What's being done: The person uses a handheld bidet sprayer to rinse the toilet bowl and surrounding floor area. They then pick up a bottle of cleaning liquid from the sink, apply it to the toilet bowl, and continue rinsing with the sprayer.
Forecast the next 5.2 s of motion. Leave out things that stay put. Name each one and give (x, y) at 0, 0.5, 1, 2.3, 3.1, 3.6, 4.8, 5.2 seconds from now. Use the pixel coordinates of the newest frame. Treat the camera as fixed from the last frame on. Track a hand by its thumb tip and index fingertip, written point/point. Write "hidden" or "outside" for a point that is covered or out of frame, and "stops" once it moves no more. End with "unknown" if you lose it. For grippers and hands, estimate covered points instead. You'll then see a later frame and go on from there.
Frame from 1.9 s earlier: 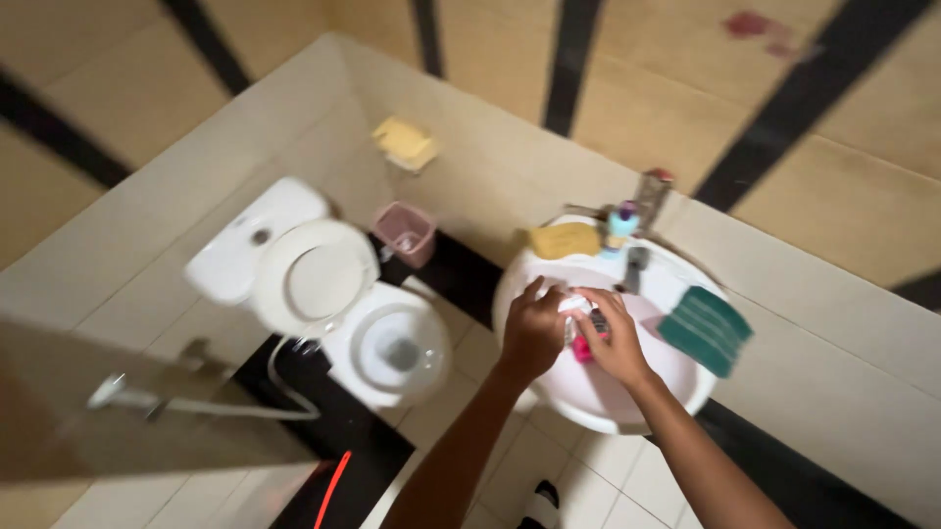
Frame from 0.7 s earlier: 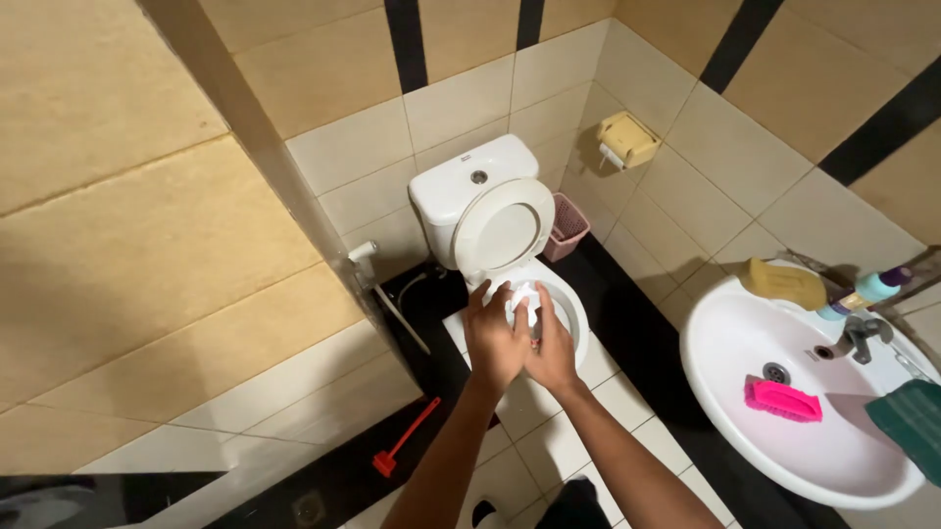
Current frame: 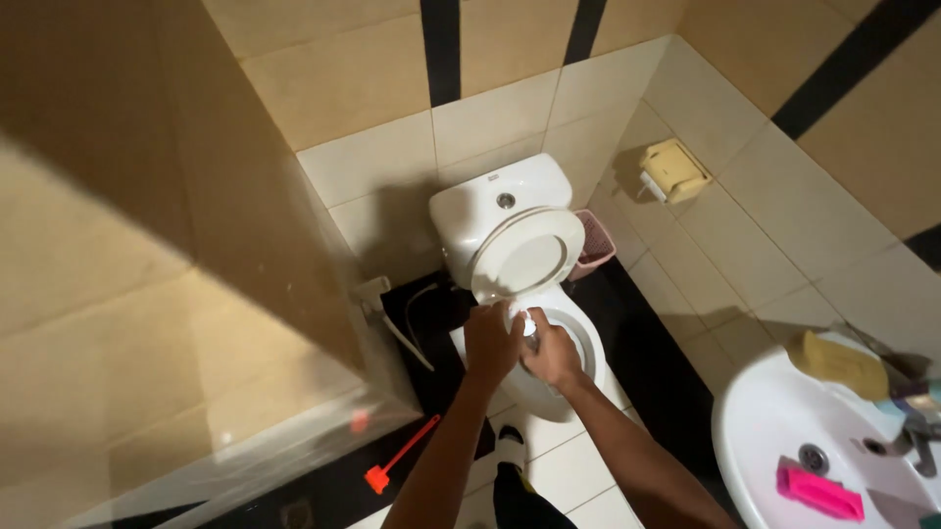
clear spray bottle with white nozzle: (528, 328) (526, 273) (528, 251) (500, 245) (484, 249) (489, 250) (510, 276) (524, 284)
left hand: (521, 313)/(507, 303) (515, 256)/(505, 255) (518, 232)/(507, 232) (492, 240)/(477, 225) (487, 249)/(460, 233) (492, 252)/(464, 235) (510, 282)/(488, 257) (521, 296)/(505, 267)
right hand: (522, 342)/(525, 311) (520, 285)/(523, 240) (522, 257)/(522, 236) (496, 255)/(495, 237) (483, 258)/(481, 249) (487, 259)/(486, 249) (508, 290)/(510, 267) (518, 301)/(524, 267)

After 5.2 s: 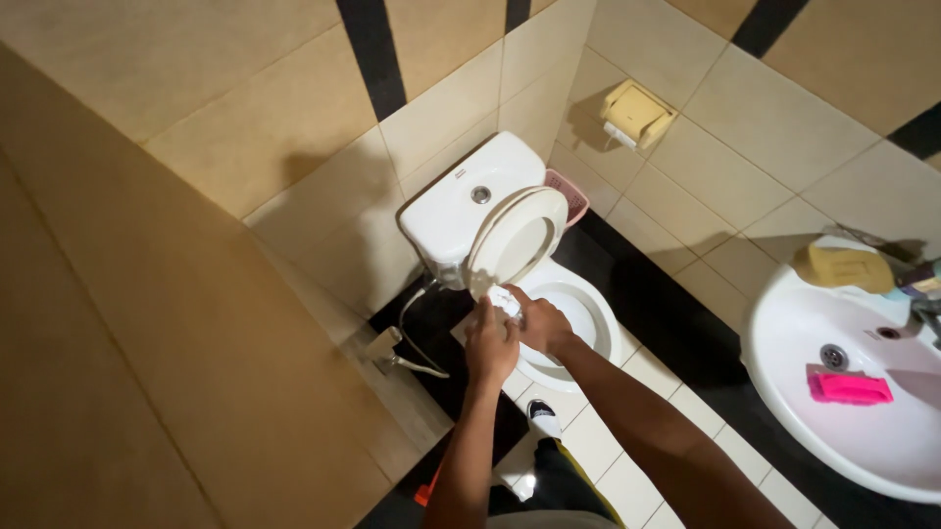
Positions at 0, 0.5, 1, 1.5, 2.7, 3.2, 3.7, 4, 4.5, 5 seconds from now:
clear spray bottle with white nozzle: (510, 307) (534, 319) (553, 320) (597, 322) (533, 357) (529, 344) (548, 347) (547, 344) (543, 349) (541, 365)
left hand: (511, 321)/(485, 294) (537, 333)/(510, 299) (560, 339)/(531, 303) (593, 327)/(573, 310) (534, 372)/(514, 348) (530, 360)/(511, 337) (545, 363)/(532, 340) (545, 361)/(531, 337) (541, 369)/(528, 342) (539, 385)/(524, 360)
right hand: (509, 326)/(505, 287) (526, 330)/(535, 301) (552, 335)/(547, 309) (592, 332)/(591, 304) (528, 364)/(521, 337) (524, 350)/(523, 335) (545, 352)/(545, 339) (540, 348)/(542, 326) (539, 351)/(541, 338) (535, 363)/(540, 342)

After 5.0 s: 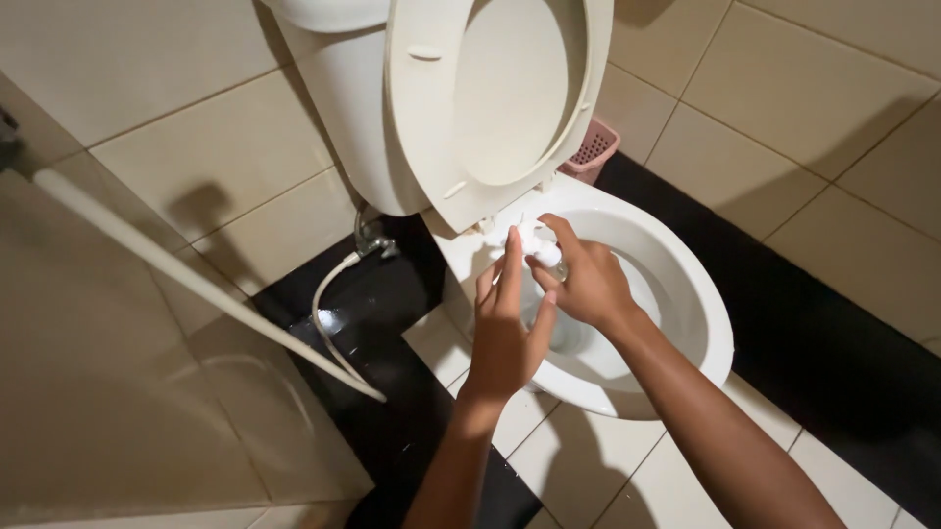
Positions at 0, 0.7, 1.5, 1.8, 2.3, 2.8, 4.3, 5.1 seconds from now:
clear spray bottle with white nozzle: (548, 259) (531, 264) (484, 264) (494, 267) (528, 282) (543, 256) (525, 263) (537, 308)
left hand: (550, 299)/(510, 233) (528, 298)/(491, 244) (484, 288)/(444, 250) (492, 292)/(453, 250) (526, 306)/(490, 259) (539, 307)/(503, 245) (526, 315)/(488, 257) (512, 295)/(496, 267)
right hand: (533, 270)/(540, 217) (521, 280)/(522, 229) (481, 282)/(477, 256) (481, 287)/(477, 231) (519, 299)/(522, 266) (537, 265)/(538, 218) (516, 272)/(520, 239) (543, 341)/(529, 255)

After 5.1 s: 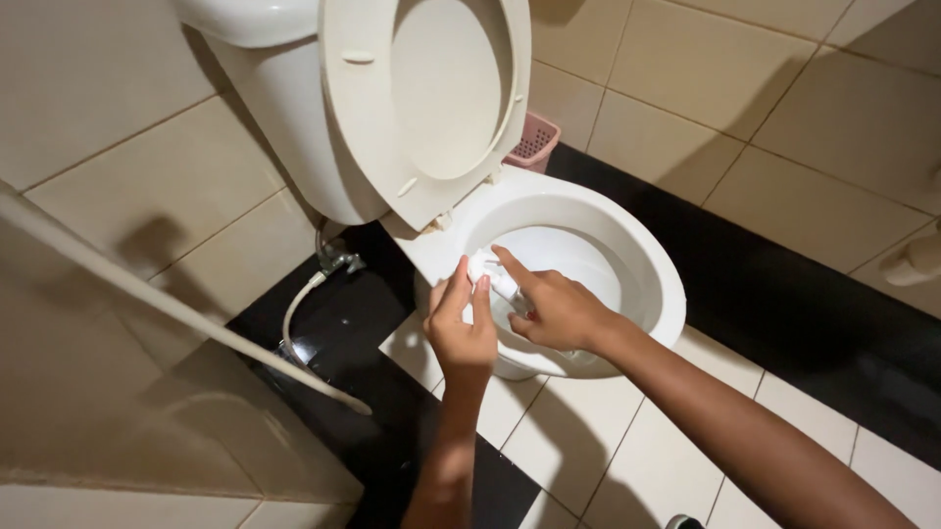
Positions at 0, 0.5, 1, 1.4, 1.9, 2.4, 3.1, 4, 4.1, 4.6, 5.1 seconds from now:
clear spray bottle with white nozzle: (509, 291) (493, 296) (496, 306) (514, 300) (514, 298) (534, 298) (568, 304) (609, 309) (613, 309) (627, 315) (645, 320)
left hand: (484, 281)/(466, 258) (475, 284)/(450, 255) (463, 285)/(447, 260) (493, 297)/(469, 267) (489, 299)/(466, 268) (506, 304)/(492, 273) (541, 313)/(528, 279) (583, 316)/(573, 280) (587, 315)/(575, 279) (600, 317)/(589, 283) (617, 323)/(607, 285)
right hand: (519, 322)/(495, 244) (499, 325)/(480, 252) (494, 335)/(481, 263) (507, 320)/(508, 272) (511, 318)/(510, 272) (536, 317)/(537, 284) (568, 322)/(570, 283) (608, 330)/(610, 301) (608, 329)/(612, 296) (623, 334)/(628, 297) (636, 342)/(642, 291)

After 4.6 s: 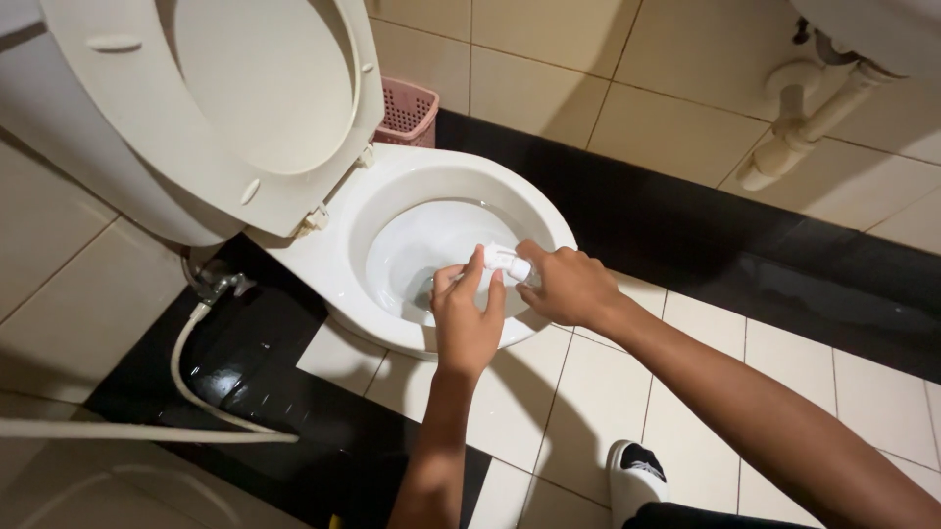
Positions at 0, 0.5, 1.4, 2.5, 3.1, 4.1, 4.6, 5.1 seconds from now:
clear spray bottle with white nozzle: (523, 272) (541, 274) (576, 281) (592, 282) (615, 296) (619, 294) (632, 281) (638, 248)
left hand: (497, 281)/(481, 248) (516, 282)/(499, 246) (553, 278)/(538, 248) (567, 283)/(552, 255) (576, 301)/(558, 266) (577, 297)/(556, 264) (585, 293)/(566, 259) (596, 268)/(576, 233)
right hand: (523, 292)/(522, 254) (536, 298)/(534, 245) (567, 299)/(568, 255) (589, 301)/(584, 260) (596, 307)/(587, 252) (597, 302)/(583, 254) (602, 290)/(592, 244) (611, 261)/(604, 232)

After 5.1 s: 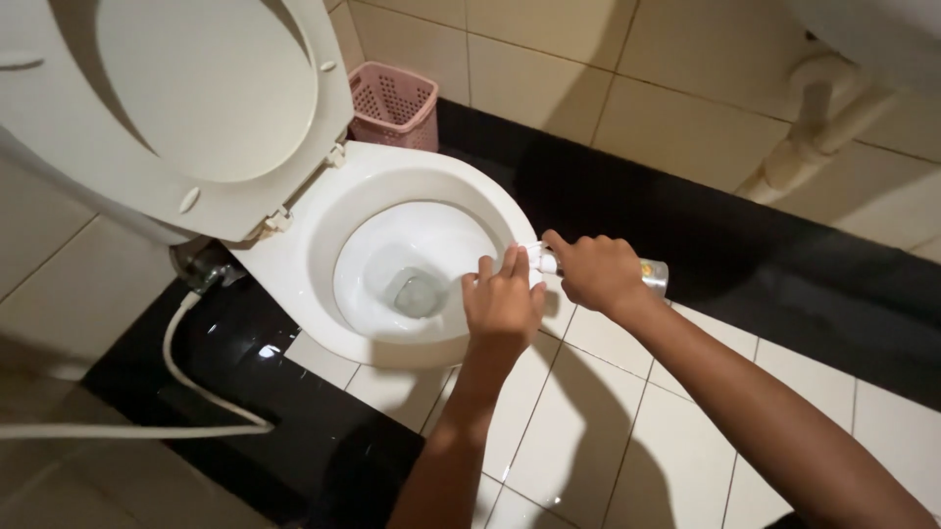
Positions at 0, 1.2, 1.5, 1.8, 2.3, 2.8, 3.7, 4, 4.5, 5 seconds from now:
clear spray bottle with white nozzle: (588, 267) (541, 261) (445, 322) (396, 392) (373, 441) (372, 450) (358, 460) (358, 467) (373, 447) (372, 462)
left hand: (538, 287)/(518, 248) (514, 295)/(485, 261) (409, 346)/(393, 314) (337, 426)/(323, 381) (317, 471)/(306, 422) (324, 472)/(309, 443) (305, 500)/(301, 464) (312, 492)/(292, 458) (328, 480)/(311, 435) (327, 475)/(310, 438)
right hand: (562, 278)/(557, 246) (540, 270)/(512, 244) (465, 337)/(422, 290) (404, 417)/(366, 355) (364, 463)/(335, 395) (362, 476)/(342, 429) (345, 471)/(327, 435) (349, 480)/(317, 421) (361, 451)/(347, 428) (366, 481)/(336, 409)

